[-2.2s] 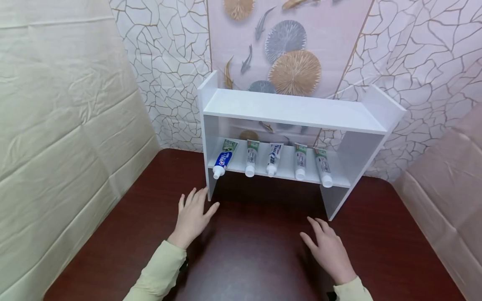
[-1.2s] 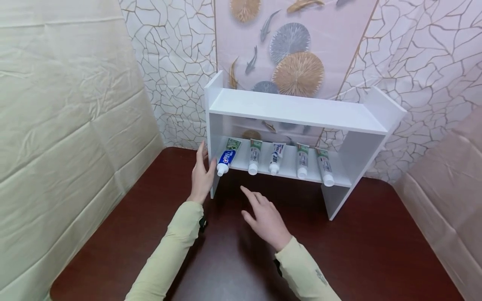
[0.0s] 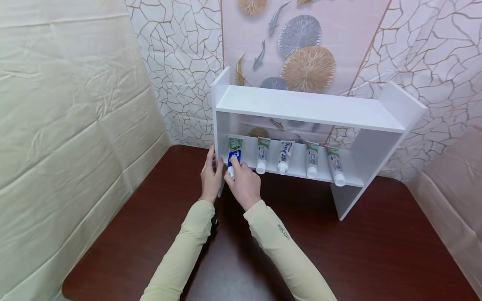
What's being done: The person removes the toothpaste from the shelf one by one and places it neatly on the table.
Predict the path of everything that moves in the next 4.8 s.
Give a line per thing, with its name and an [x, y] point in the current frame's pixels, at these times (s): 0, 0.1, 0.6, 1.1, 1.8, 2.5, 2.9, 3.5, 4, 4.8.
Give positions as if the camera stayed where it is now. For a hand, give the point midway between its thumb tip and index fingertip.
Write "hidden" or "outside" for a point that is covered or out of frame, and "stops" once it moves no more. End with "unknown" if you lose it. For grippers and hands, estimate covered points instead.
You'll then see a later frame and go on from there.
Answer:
blue and green Crest toothpaste tube: [234, 156] [234, 156] [238, 164] [239, 174] [244, 191] [243, 219] [242, 222] [242, 222] [240, 227] [240, 227]
right hand: [234, 166] [235, 168] [238, 177] [240, 189] [252, 208] [248, 228] [245, 234] [236, 239] [252, 192] [261, 168]

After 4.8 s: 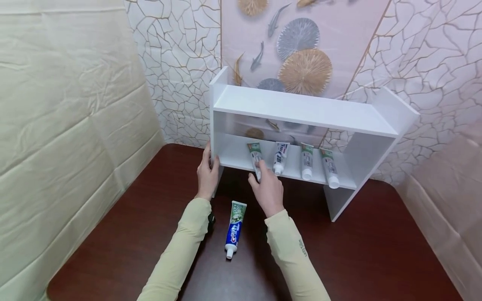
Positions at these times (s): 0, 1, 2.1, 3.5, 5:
green and white toothpaste tube: [257, 160] [261, 169] [263, 187] [275, 222] [269, 231]
right hand: [257, 168] [264, 180] [265, 200] [280, 225] [282, 174]

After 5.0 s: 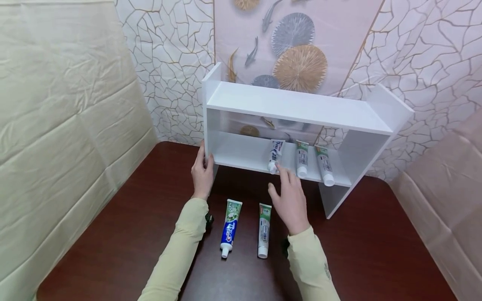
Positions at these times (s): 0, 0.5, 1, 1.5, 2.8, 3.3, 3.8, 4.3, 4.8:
white toothpaste tube with blue lettering: [275, 155] [273, 160] [272, 162] [272, 165] [275, 183] [277, 192] [281, 209] [296, 223] [293, 226]
right hand: [278, 173] [274, 169] [277, 173] [277, 178] [282, 196] [284, 205] [291, 219] [303, 226] [298, 232]

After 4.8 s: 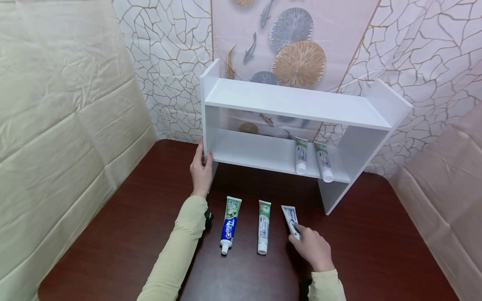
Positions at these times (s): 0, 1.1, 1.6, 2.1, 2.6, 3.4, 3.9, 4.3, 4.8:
green and white toothpaste tube: [301, 156] [301, 156] [301, 156] [301, 156] [301, 157] [303, 160] [303, 163] [304, 166] [307, 174]
right hand: [298, 229] [293, 230] [295, 200] [304, 165] [299, 162] [306, 169] [308, 174] [309, 177] [310, 187]

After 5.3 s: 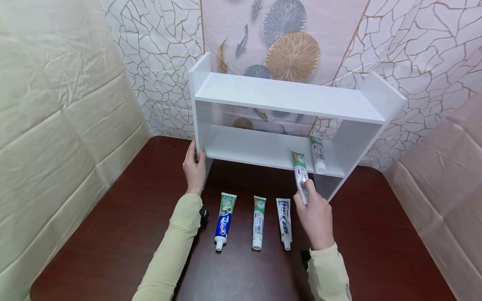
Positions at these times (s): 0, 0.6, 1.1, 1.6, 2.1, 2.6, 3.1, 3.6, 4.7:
green and white toothpaste tube: [300, 175] [302, 183] [302, 192] [311, 201] [314, 215] [312, 223] [310, 226] stops
right hand: [304, 188] [304, 198] [302, 209] [312, 215] [319, 224] [314, 230] [311, 233] [312, 231] [318, 169]

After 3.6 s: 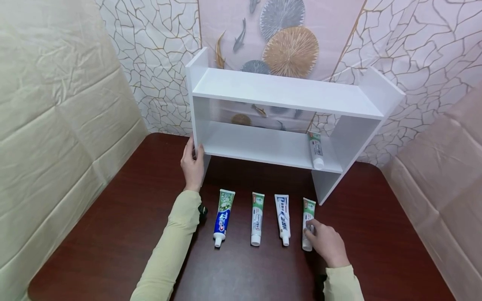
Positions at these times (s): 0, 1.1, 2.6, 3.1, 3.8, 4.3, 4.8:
green and white toothpaste tube: [316, 150] [316, 150] [313, 153] [313, 155] [314, 159] [316, 165] [318, 171]
right hand: [310, 227] [316, 165] [318, 162] [320, 164] [320, 170] [322, 175] [324, 182]

